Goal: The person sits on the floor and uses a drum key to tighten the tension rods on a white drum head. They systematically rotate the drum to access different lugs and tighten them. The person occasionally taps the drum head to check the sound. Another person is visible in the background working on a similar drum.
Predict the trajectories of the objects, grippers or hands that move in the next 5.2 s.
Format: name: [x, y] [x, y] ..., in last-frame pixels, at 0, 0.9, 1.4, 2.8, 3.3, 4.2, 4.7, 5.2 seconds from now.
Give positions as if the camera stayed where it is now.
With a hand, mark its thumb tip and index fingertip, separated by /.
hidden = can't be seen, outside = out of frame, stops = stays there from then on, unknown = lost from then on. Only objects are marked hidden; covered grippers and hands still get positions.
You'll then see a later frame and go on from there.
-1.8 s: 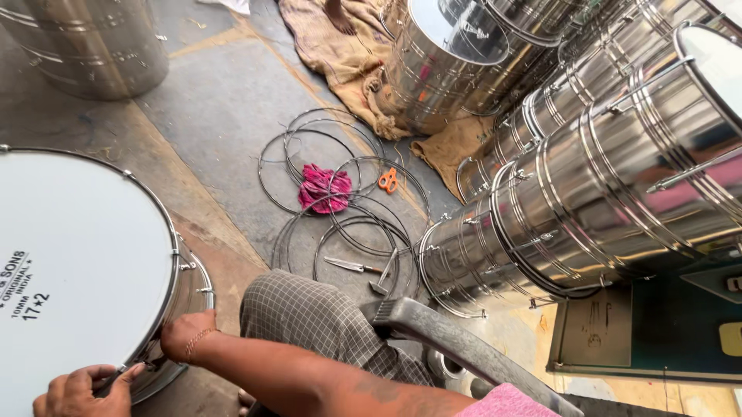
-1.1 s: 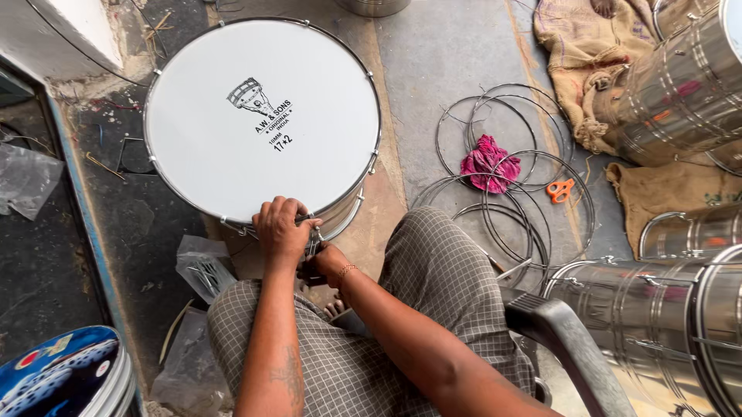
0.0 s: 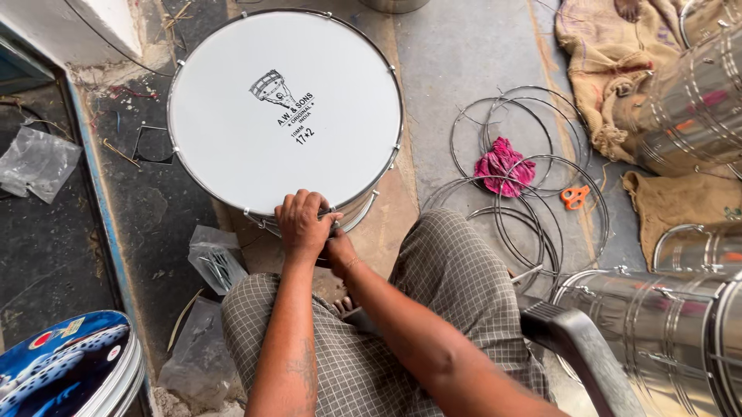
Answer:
steel drum with white printed head: [285, 116] [286, 115] [289, 118] [260, 123] [263, 114] [267, 138] [281, 138] [293, 138]
small metal drum key: [334, 231] [338, 230] [356, 222] [324, 241] [329, 229] [307, 248] [300, 230] [298, 234]
left hand: [342, 216]/[322, 209] [343, 214]/[326, 208] [346, 214]/[330, 208] [327, 213]/[309, 204] [328, 207]/[312, 204] [310, 221]/[294, 222] unknown
right hand: [317, 238]/[318, 233] [321, 238]/[323, 229] [370, 225]/[375, 223] [323, 252]/[321, 253] [335, 233]/[330, 236] [310, 231]/[309, 239] [303, 218]/[299, 216] [306, 221]/[302, 225]

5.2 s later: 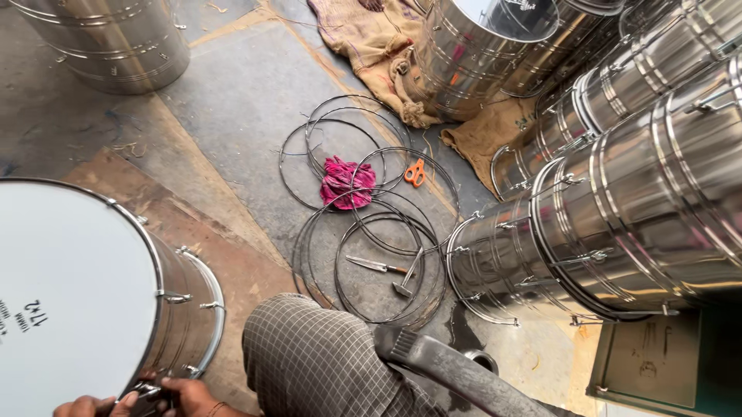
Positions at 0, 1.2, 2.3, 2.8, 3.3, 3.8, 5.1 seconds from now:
steel drum with white printed head: [72, 301] [53, 322] outside outside outside [7, 335] outside
small metal drum key: [151, 395] [168, 390] [191, 382] [186, 339] [171, 382] [178, 346] [187, 369]
left hand: [131, 393]/[110, 409] [145, 394]/[115, 405] [141, 372]/[116, 380] [143, 373]/[122, 383] [129, 380]/[107, 391] [139, 391]/[119, 402] [137, 375]/[114, 388]
right hand: [155, 373]/[152, 381] [169, 375]/[167, 379] [185, 394]/[185, 393] [191, 346]/[210, 341] [167, 398]/[168, 398] [195, 352]/[206, 343] [188, 370]/[187, 372]

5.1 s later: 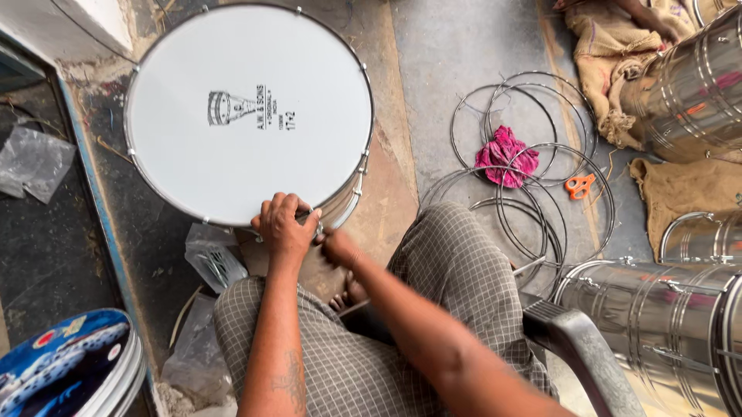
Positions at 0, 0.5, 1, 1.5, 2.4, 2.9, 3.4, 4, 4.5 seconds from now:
steel drum with white printed head: [250, 117] [252, 121] [249, 117] [249, 120] [249, 123] [252, 125] [271, 130] [261, 123] [262, 120]
small metal drum key: [320, 236] [326, 243] [332, 223] [316, 243] [319, 242] [333, 228] [378, 182] [388, 121] [315, 248]
left hand: [318, 212]/[304, 211] [320, 213]/[305, 211] [319, 214]/[305, 211] [318, 214]/[304, 212] [320, 214]/[305, 211] [322, 215]/[308, 211] [197, 186]/[176, 195] [274, 212]/[264, 227] [312, 221]/[289, 213]
right hand: [321, 237]/[318, 238] [324, 250]/[323, 247] [348, 220]/[348, 220] [311, 252]/[311, 248] [309, 250]/[308, 248] [339, 230]/[338, 231] [371, 186]/[375, 196] [385, 134]/[383, 130] [313, 254]/[312, 251]

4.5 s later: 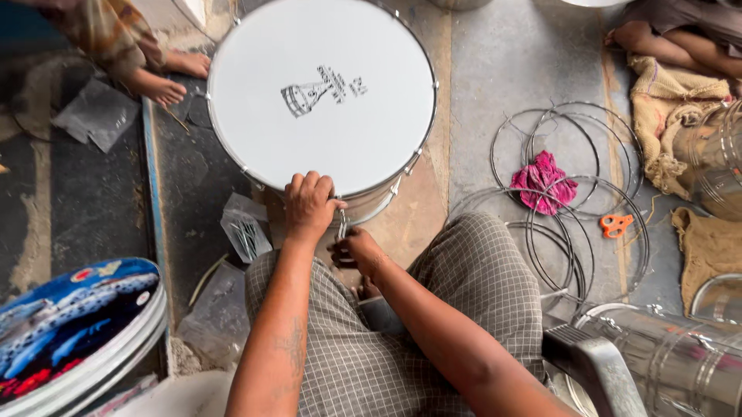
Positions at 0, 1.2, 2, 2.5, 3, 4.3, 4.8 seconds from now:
small metal drum key: [342, 233] [350, 222] [351, 224] [374, 217] [355, 224] [363, 216] [349, 229]
right hand: [340, 238]/[338, 235] [343, 228]/[340, 227] [335, 225]/[333, 219] [374, 238]/[382, 233] [352, 229]/[351, 232] [367, 225]/[364, 222] [341, 236]/[342, 233]

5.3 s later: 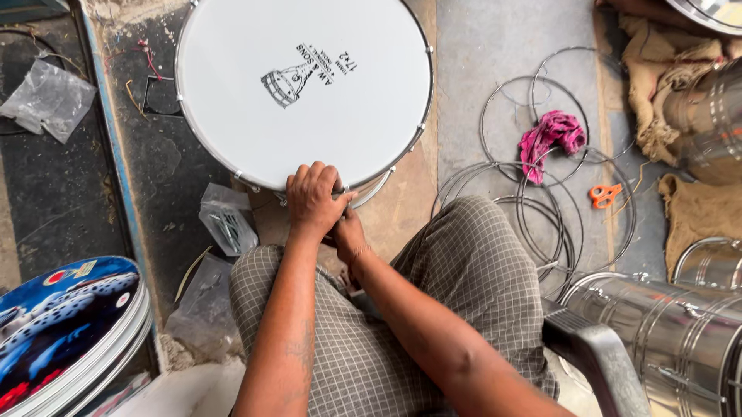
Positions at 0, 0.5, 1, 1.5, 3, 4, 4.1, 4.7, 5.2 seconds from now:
small metal drum key: [345, 213] [368, 202] [345, 208] [404, 177] [338, 210] [337, 206] [341, 206] [337, 220] [340, 204]
left hand: [354, 196]/[333, 187] [352, 195]/[332, 185] [355, 192]/[334, 182] [275, 147]/[250, 139] [348, 195]/[328, 188] stops
right hand: [332, 215]/[329, 210] [371, 211]/[372, 212] [335, 213]/[331, 206] [397, 183]/[399, 188] [320, 212]/[316, 209] [316, 209]/[314, 204] [324, 228]/[329, 222] [331, 230]/[330, 227] [327, 215]/[323, 208]

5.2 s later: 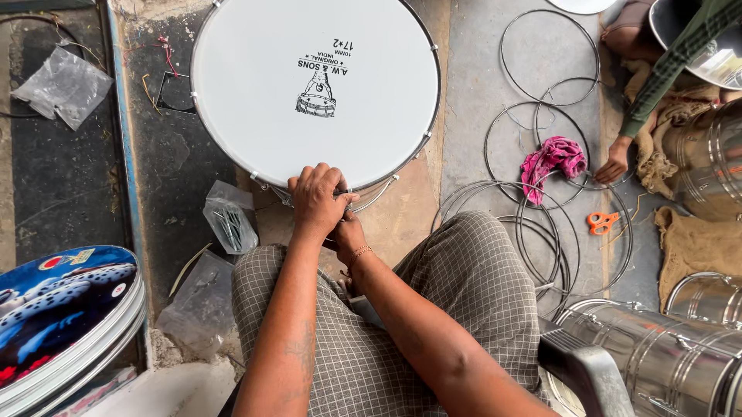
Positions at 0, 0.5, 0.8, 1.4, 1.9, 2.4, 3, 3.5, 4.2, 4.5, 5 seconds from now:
steel drum with white printed head: [315, 88] [314, 88] [314, 85] [314, 88] [313, 93] [314, 91] [314, 88] [315, 90] [322, 92] [331, 86] [316, 86]
small metal drum key: [347, 210] [360, 216] [347, 213] [355, 218] [354, 210] [346, 225] [364, 198] [349, 215] [398, 179] [446, 141] [341, 236]
left hand: [357, 198]/[339, 190] [358, 198]/[339, 189] [358, 200]/[339, 191] [358, 199]/[339, 190] [358, 203]/[339, 195] [359, 201]/[340, 193] [357, 200]/[339, 192] [359, 199]/[341, 191] [229, 138]/[218, 146] [263, 161]/[263, 169] [347, 200]/[323, 184]
right hand: [333, 219]/[329, 212] [359, 232]/[363, 224] [327, 215]/[325, 210] [356, 235]/[356, 232] [363, 212]/[361, 213] [345, 231]/[342, 237] [380, 203]/[381, 206] [334, 221]/[330, 217] [406, 164]/[403, 176] [431, 136]/[428, 149] [347, 230]/[342, 231]

